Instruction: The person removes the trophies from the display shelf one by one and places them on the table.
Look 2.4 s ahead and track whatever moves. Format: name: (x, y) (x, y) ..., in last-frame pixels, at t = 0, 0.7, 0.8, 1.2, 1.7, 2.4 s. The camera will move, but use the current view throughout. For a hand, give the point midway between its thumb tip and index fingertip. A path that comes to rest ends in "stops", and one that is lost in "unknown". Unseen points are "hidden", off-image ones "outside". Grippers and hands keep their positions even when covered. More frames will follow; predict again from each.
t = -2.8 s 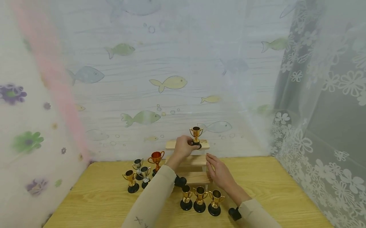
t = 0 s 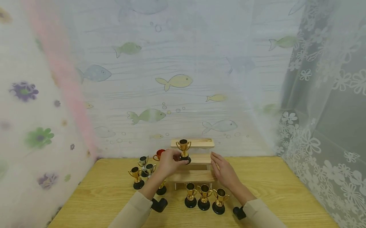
small gold trophy with black base: (184, 151) (179, 160) (178, 162) (175, 170) (174, 181) (175, 192)
left hand: (185, 160) (179, 171) (179, 172) (176, 177) (175, 189) (175, 200)

